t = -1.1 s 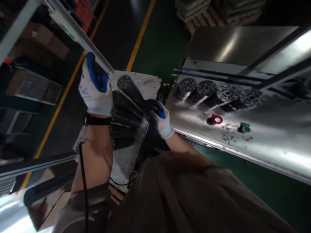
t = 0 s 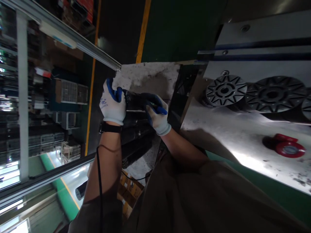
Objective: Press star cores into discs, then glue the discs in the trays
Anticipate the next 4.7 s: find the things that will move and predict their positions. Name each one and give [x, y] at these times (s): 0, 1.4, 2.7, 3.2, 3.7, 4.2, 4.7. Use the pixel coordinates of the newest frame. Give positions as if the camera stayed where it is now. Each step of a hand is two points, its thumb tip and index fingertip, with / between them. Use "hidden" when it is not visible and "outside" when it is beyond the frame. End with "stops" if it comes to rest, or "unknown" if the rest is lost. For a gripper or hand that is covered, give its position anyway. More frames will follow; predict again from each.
blue marker pen: [158, 109] [161, 112] [163, 113] [164, 114] [166, 112] [166, 115] [170, 114]
right hand: [144, 103]/[143, 98] [149, 107]/[148, 105] [154, 108]/[153, 105] [155, 108]/[154, 107] [156, 106]/[156, 104] [158, 110]/[157, 107] [161, 107]/[159, 105]

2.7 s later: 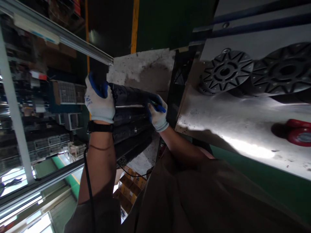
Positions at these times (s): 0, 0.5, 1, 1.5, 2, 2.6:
blue marker pen: [157, 107] [159, 107] [161, 106] [161, 109] [165, 106] [162, 106]
left hand: [110, 85]/[93, 68] [108, 86]/[94, 68] [106, 88]/[95, 71] [105, 88]/[91, 71] [105, 88]/[90, 72] [104, 92]/[88, 72]
right hand: [146, 101]/[146, 99] [148, 102]/[148, 101] [150, 100]/[150, 97] [151, 103]/[150, 101] [155, 100]/[154, 98] [153, 101]/[152, 99]

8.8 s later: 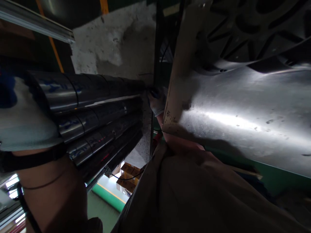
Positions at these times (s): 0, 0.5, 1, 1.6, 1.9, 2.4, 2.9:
blue marker pen: hidden hidden [161, 145] [146, 224] [144, 156] [132, 154] [137, 154]

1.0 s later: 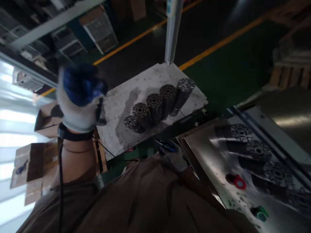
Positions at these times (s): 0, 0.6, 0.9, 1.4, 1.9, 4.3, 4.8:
blue marker pen: [167, 146] [115, 180] [128, 145] [121, 135] [123, 140] stops
right hand: [161, 149]/[162, 142] [92, 194]/[101, 180] [125, 164]/[131, 158] [225, 231]/[236, 217] [291, 231]/outside unknown

